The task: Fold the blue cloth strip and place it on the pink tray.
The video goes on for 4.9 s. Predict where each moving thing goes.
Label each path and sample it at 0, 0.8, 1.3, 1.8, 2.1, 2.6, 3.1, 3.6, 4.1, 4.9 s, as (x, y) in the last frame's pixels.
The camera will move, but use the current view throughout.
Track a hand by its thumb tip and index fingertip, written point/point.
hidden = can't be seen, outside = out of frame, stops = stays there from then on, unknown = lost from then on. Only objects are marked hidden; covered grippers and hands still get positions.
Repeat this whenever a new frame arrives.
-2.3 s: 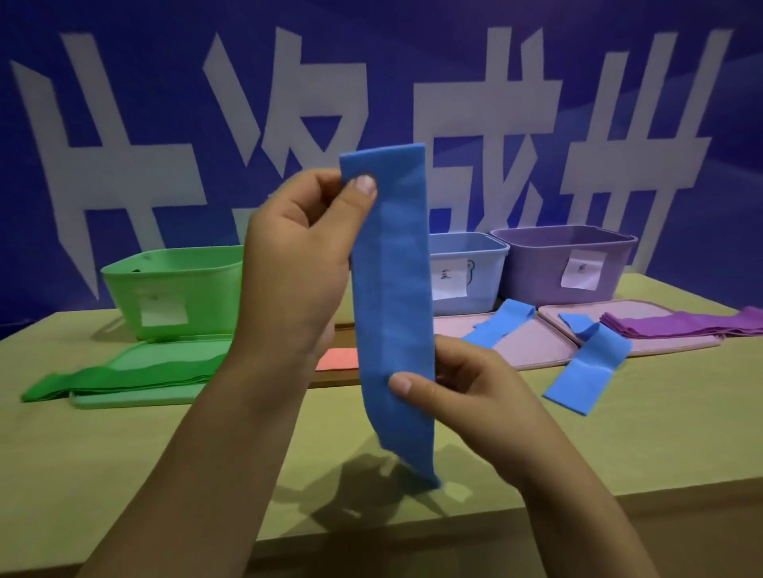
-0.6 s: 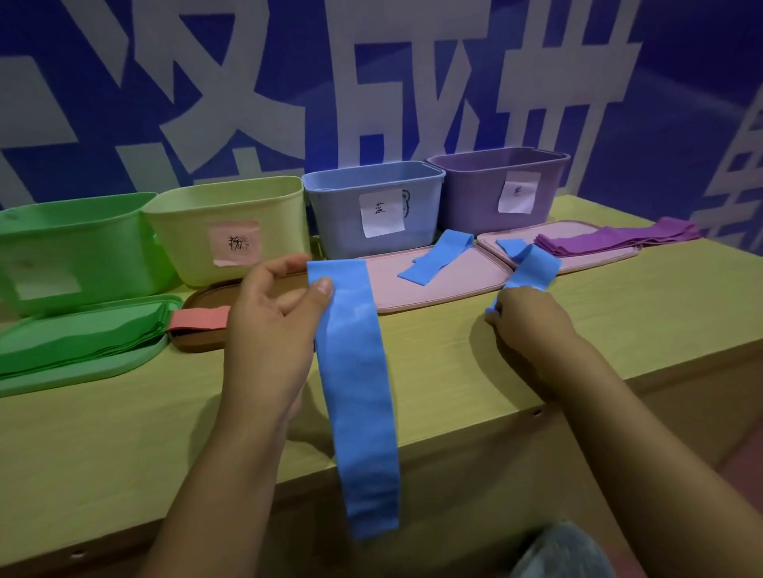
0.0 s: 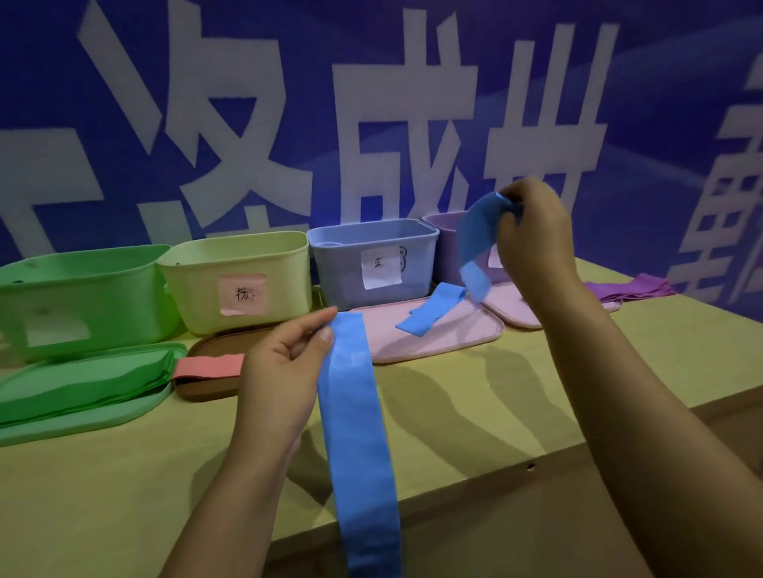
blue cloth strip: (358, 447) (332, 446) (296, 486) (300, 485) (303, 479) (303, 469) (329, 463) (281, 400) (287, 367) (269, 361)
blue cloth strip: (477, 238) (386, 433) (307, 498) (317, 482) (318, 477) (305, 469) (337, 463) (286, 399) (288, 367) (265, 362)
left hand: (330, 326)/(336, 303) (310, 340)/(320, 301) (280, 376)/(301, 359) (282, 389)/(319, 361) (293, 387)/(324, 356) (291, 382)/(308, 368) (347, 367)/(346, 350) (262, 266)/(279, 274) (253, 203)/(279, 210) (213, 187)/(243, 184)
right hand: (512, 200)/(507, 186) (364, 298)/(368, 280) (303, 380)/(315, 372) (323, 384)/(325, 379) (325, 381)/(329, 375) (302, 378)/(312, 365) (323, 346)/(363, 277) (282, 404)/(286, 331) (285, 410)/(255, 378) (265, 476)/(261, 475)

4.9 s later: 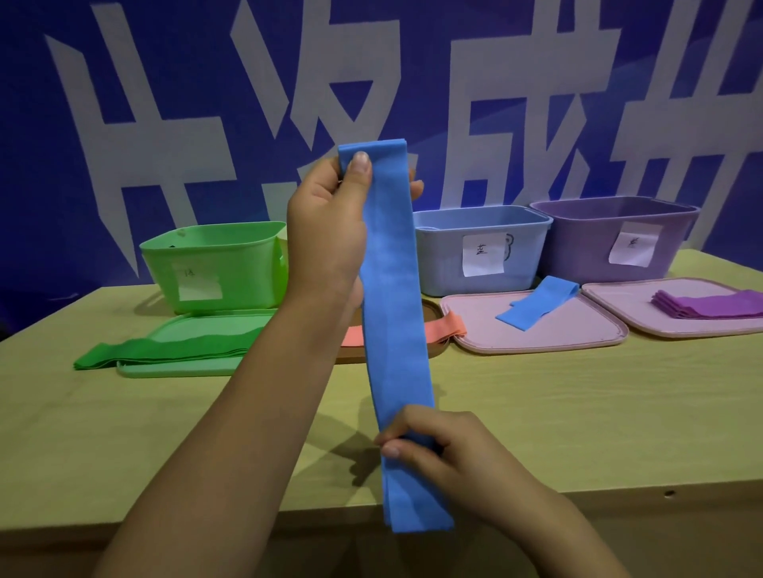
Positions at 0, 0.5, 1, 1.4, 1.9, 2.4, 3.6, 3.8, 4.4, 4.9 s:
blue cloth strip: (396, 334) (425, 356) (424, 396) (424, 400) (440, 396) (441, 385) (437, 427) (438, 426) (437, 427) (433, 430)
blue cloth strip: (396, 334) (425, 356) (424, 396) (424, 400) (440, 396) (441, 385) (440, 427) (442, 426) (440, 427) (436, 430)
blue cloth strip: (541, 300) (541, 300) (556, 285) (565, 286) (541, 219) (531, 302) (490, 409) (491, 412) (492, 413) (486, 416)
left hand: (360, 160)/(386, 158) (393, 201)/(418, 202) (398, 279)/(418, 284) (401, 287)/(417, 294) (422, 276)/(445, 285) (431, 264)/(452, 262) (455, 313)/(498, 307) (461, 316)/(496, 304) (462, 316)/(478, 288) (445, 319)/(468, 288)
right hand: (381, 443)/(377, 441) (502, 295)/(479, 293) (497, 314)/(521, 316) (516, 296)/(527, 290) (615, 83)/(599, 94) (537, 125)/(515, 112) (500, 319)/(494, 315) (500, 317)/(490, 313) (498, 319)/(492, 313) (493, 319)/(484, 309)

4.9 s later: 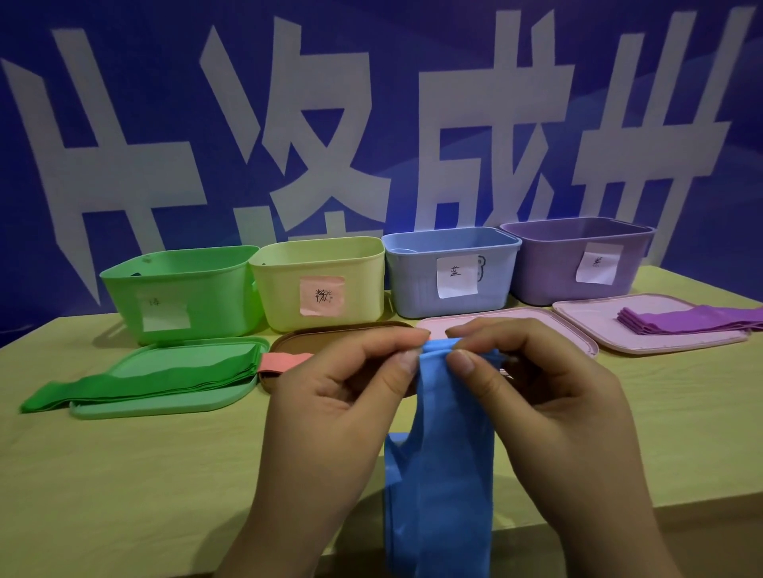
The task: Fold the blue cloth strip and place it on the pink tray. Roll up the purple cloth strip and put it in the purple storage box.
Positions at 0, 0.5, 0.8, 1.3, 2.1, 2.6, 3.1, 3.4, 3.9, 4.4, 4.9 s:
blue cloth strip: hidden hidden hidden hidden hidden (422, 311) (418, 273) (492, 267) (532, 305) (514, 315) (517, 314)
blue cloth strip: hidden hidden hidden hidden hidden (422, 311) (418, 273) (492, 267) (532, 305) (514, 315) (517, 314)
left hand: (414, 356)/(435, 325) (430, 366)/(434, 338) (420, 373)/(407, 310) (407, 281)/(434, 260) (402, 151)/(424, 146) (367, 145)/(384, 136) (310, 170)/(317, 164) (345, 254)/(345, 245) (417, 328)/(402, 302) (412, 333)/(401, 313) (425, 323)/(410, 304)
right hand: (460, 359)/(451, 347) (444, 361)/(441, 353) (443, 383)/(471, 344) (414, 351)/(462, 235) (375, 380)/(371, 380) (382, 386)/(358, 372) (470, 385)/(460, 367) (578, 299)/(589, 253) (594, 296)/(607, 267) (579, 311)/(583, 293) (586, 288)/(586, 273)

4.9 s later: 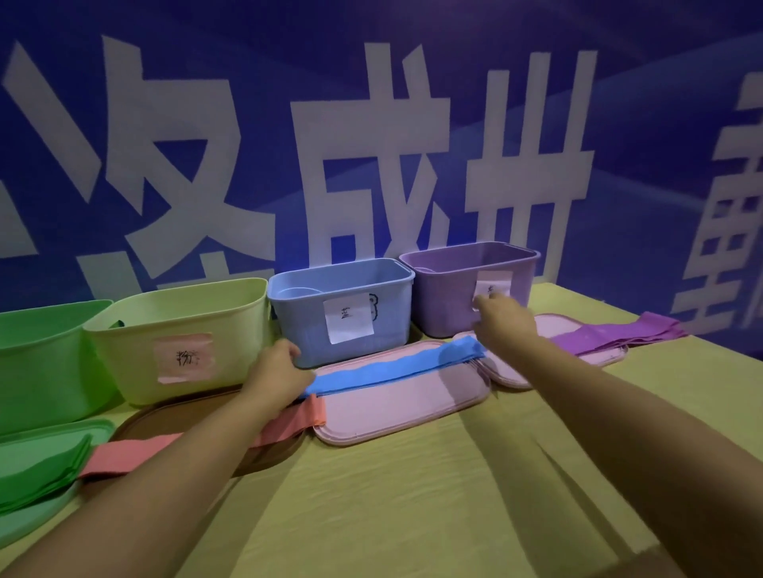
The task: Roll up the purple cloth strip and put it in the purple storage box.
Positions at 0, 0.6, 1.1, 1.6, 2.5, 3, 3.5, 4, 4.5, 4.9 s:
stack of purple cloth strips: (614, 335) (607, 334) (630, 327) (693, 235) (105, 534) outside outside outside outside outside
left hand: (311, 376)/(296, 355) (440, 374)/(429, 352) (451, 370)/(444, 348) (471, 340)/(464, 317) outside/(85, 263) outside/(120, 525) outside (61, 565)/(130, 534) (115, 526)/(127, 521) (83, 573)/(91, 556)
right hand: (477, 320)/(477, 303) (522, 359)/(534, 346) (543, 330)/(545, 297) (739, 122)/(741, 108) (145, 142)/(21, 58) (76, 572)/(72, 532) outside outside outside outside

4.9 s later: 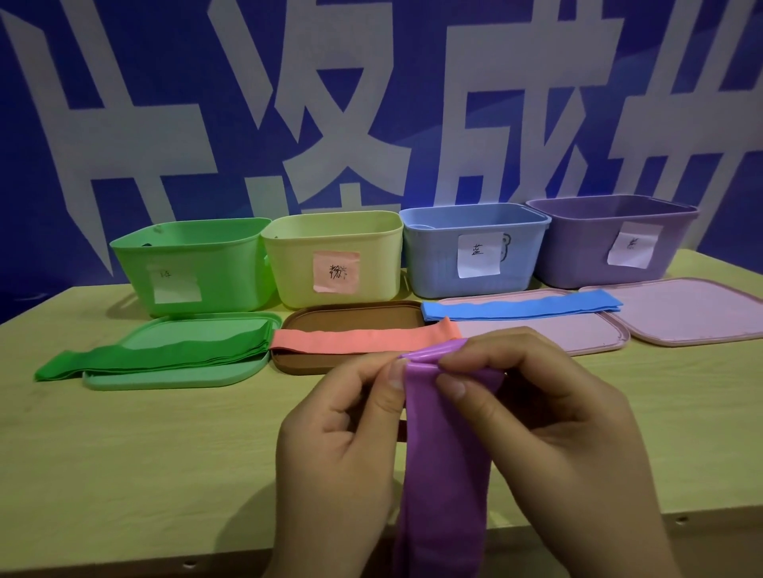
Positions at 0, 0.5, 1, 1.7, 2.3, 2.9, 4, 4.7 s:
stack of purple cloth strips: (445, 474) (450, 479) (450, 477) (427, 493) (411, 534) (405, 525) (406, 512) (411, 470)
left hand: (423, 365)/(434, 353) (425, 376)/(437, 355) (425, 374)/(444, 351) (412, 382)/(423, 359) (400, 401)/(404, 374) (406, 404)/(429, 368) (422, 401)/(445, 373) (452, 361)/(479, 357)
right hand: (444, 386)/(433, 365) (446, 388)/(438, 376) (444, 384)/(436, 373) (428, 379)/(437, 372) (431, 397)/(434, 384) (417, 397)/(412, 350) (443, 383)/(426, 378) (473, 321)/(437, 274)

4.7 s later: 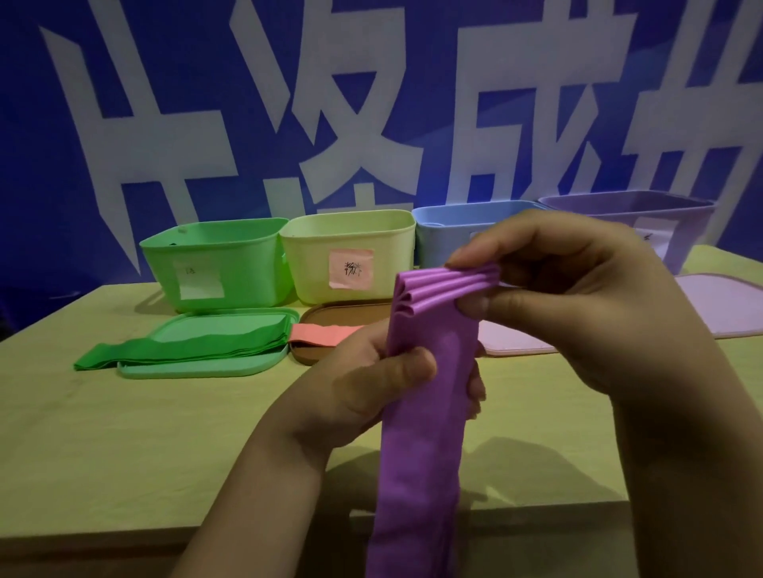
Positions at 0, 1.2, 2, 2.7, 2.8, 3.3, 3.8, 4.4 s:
stack of purple cloth strips: (423, 435) (429, 443) (414, 460) (398, 458) (403, 460) (419, 437) (417, 441) (401, 426)
left hand: (460, 338)/(487, 340) (460, 355)/(464, 349) (437, 343)/(453, 375) (425, 387)/(439, 365) (426, 390)/(443, 358) (463, 394)/(452, 363) (436, 358)/(444, 353) (427, 370)/(433, 330)
right hand: (479, 301)/(446, 258) (453, 318)/(441, 309) (432, 334)/(436, 354) (406, 368)/(368, 352) (400, 379)/(375, 347) (427, 322)/(412, 304) (425, 337)/(409, 327) (423, 352)/(383, 299)

